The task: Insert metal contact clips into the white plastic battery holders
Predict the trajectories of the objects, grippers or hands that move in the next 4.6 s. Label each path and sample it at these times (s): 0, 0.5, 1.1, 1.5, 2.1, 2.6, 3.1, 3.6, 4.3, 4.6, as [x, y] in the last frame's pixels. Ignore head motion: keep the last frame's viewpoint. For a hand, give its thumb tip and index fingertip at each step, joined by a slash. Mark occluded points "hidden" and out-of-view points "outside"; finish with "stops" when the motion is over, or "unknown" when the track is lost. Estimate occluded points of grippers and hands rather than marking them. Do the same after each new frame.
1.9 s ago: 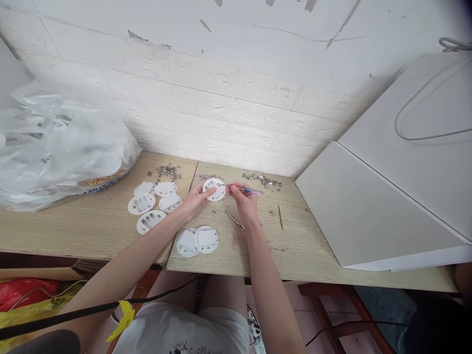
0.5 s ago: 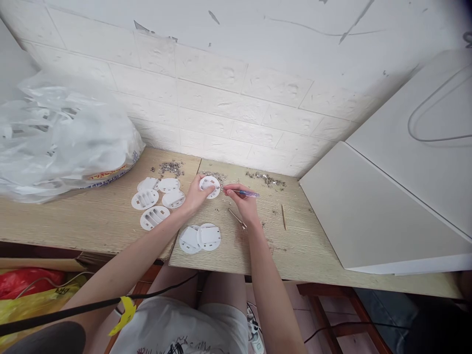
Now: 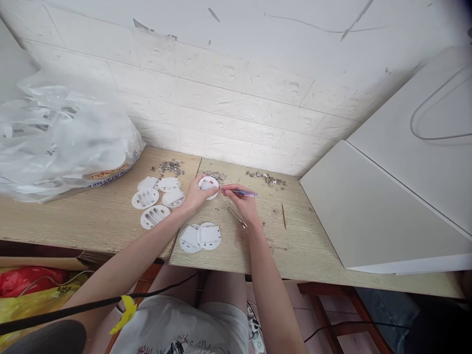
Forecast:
purple pen-shaped tool: [244, 193] [242, 184] [234, 209] [225, 186] [222, 190] [220, 190] [223, 190] [222, 191] [217, 192] [217, 193]
right hand: [225, 190]/[223, 190] [241, 191]/[235, 192] [235, 211]/[236, 215] [222, 184]/[219, 184] [227, 191]/[219, 185] [225, 192]/[219, 188] [226, 191]/[221, 187] [225, 190]/[220, 187] [225, 191]/[219, 191] [223, 189]/[218, 193]

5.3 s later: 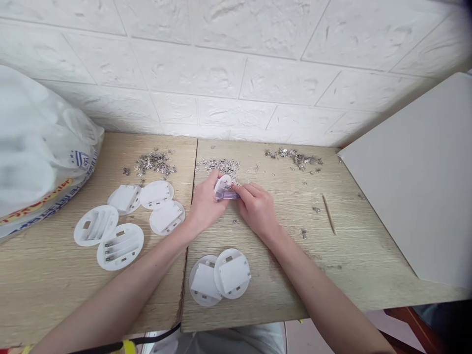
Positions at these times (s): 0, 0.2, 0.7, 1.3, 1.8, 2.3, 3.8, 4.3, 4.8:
round white plastic battery holder: [223, 188] [222, 186] [222, 187] [222, 187] [216, 183] [220, 188] [228, 219] [205, 236] [202, 235]
purple pen-shaped tool: [229, 195] [230, 192] [230, 192] [231, 194] [254, 186] stops
left hand: [226, 196]/[228, 185] [227, 193]/[226, 182] [226, 193]/[226, 182] [229, 196]/[227, 180] [225, 176]/[220, 172] [229, 184]/[223, 175] [230, 207]/[230, 208] [211, 225]/[215, 231] [205, 223]/[215, 227]
right hand: [240, 192]/[229, 189] [240, 193]/[230, 187] [241, 193]/[231, 186] [241, 192]/[231, 187] [253, 187]/[246, 179] [254, 186]/[247, 181] stops

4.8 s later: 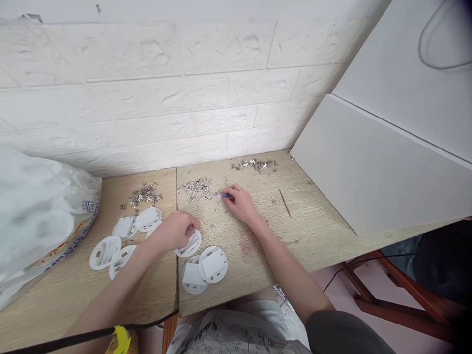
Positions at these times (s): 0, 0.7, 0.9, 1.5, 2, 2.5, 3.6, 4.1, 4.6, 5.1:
round white plastic battery holder: [188, 242] [197, 212] [198, 215] [203, 216] [205, 214] [207, 211] [195, 201] [196, 203] [195, 208] [194, 208]
purple pen-shaped tool: [225, 195] [236, 183] [252, 175] [249, 175] [240, 177] [218, 190] [208, 197] [209, 197] [205, 200] [204, 204]
left hand: [188, 232]/[198, 234] [203, 206]/[200, 204] [204, 208]/[200, 206] [203, 210]/[204, 206] [205, 206]/[204, 204] [207, 207]/[206, 199] [196, 201]/[196, 198] [197, 202]/[199, 200] stops
right hand: [225, 197]/[220, 195] [237, 186]/[232, 182] [255, 178]/[250, 174] [256, 178]/[247, 175] [246, 180]/[237, 175] [224, 191]/[213, 190] [206, 202]/[204, 200] [206, 202]/[205, 198] [200, 205]/[200, 203] [199, 208]/[200, 205]

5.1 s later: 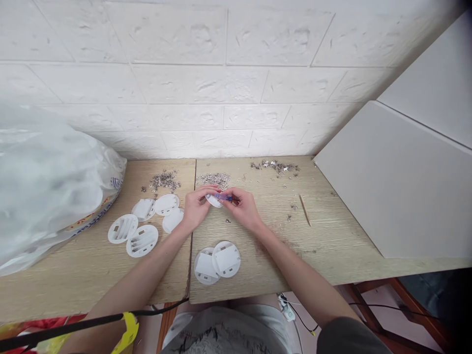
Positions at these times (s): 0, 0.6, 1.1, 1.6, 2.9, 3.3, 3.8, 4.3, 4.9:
round white plastic battery holder: [214, 200] [213, 202] [214, 200] [220, 200] [220, 206] stops
purple pen-shaped tool: [224, 198] [222, 202] [234, 188] [236, 188] [229, 195] [230, 194] [228, 193] [229, 195] [232, 191]
right hand: [219, 200]/[220, 198] [216, 202]/[218, 204] [227, 192]/[228, 190] [229, 190]/[229, 189] [224, 196]/[226, 197] [224, 196]/[226, 196] [223, 197]/[225, 194] [227, 195]/[225, 196] [225, 193]/[226, 194]

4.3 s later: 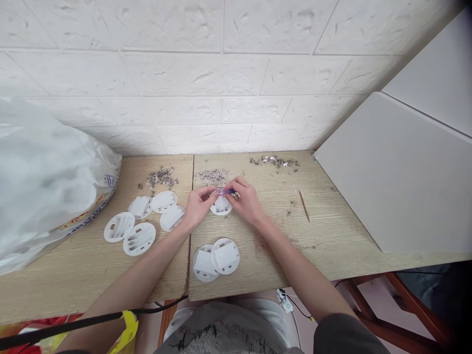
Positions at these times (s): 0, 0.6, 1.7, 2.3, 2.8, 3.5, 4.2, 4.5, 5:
round white plastic battery holder: [221, 203] [219, 200] [220, 204] [226, 194] [222, 189] stops
purple pen-shaped tool: [227, 192] [230, 188] [225, 192] [237, 180] [239, 178] [247, 177] [250, 179] [250, 178] [248, 182]
left hand: [222, 192]/[222, 191] [220, 189]/[220, 188] [225, 196]/[223, 193] [223, 195]/[224, 181] [214, 184]/[222, 181] [210, 180]/[219, 182] stops
right hand: [225, 192]/[224, 193] [224, 189]/[224, 191] [225, 196]/[225, 191] [231, 184]/[234, 185] [232, 180]/[231, 184] [236, 178]/[235, 178] [231, 184]/[231, 183] [231, 183]/[232, 183] [230, 186]/[230, 186]

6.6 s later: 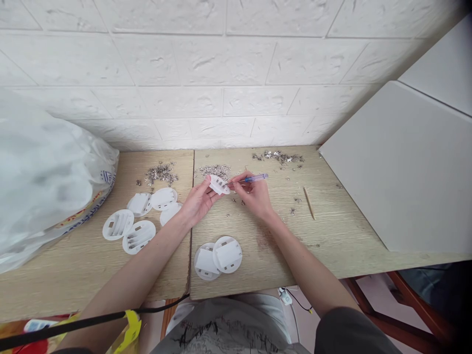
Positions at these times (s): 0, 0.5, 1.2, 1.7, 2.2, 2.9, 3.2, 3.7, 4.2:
round white plastic battery holder: [219, 185] [219, 185] [221, 186] [220, 185] [222, 187] [221, 185] [221, 192] [221, 191] [221, 199]
purple pen-shaped tool: [252, 179] [250, 181] [249, 183] [251, 183] [248, 184] [251, 188] [244, 193] [240, 203] [241, 202]
left hand: [210, 175]/[218, 178] [210, 175]/[218, 178] [215, 179]/[220, 179] [211, 176]/[219, 178] [216, 180]/[220, 180] [213, 176]/[218, 178] [220, 187]/[219, 181] [221, 193]/[221, 191] [222, 193]/[221, 191]
right hand: [233, 182]/[234, 183] [232, 183]/[232, 184] [230, 186]/[230, 186] [232, 185]/[231, 184] [229, 188]/[227, 187] [239, 179]/[235, 182] [229, 184]/[230, 181] [227, 191]/[222, 192] [228, 190]/[224, 190]

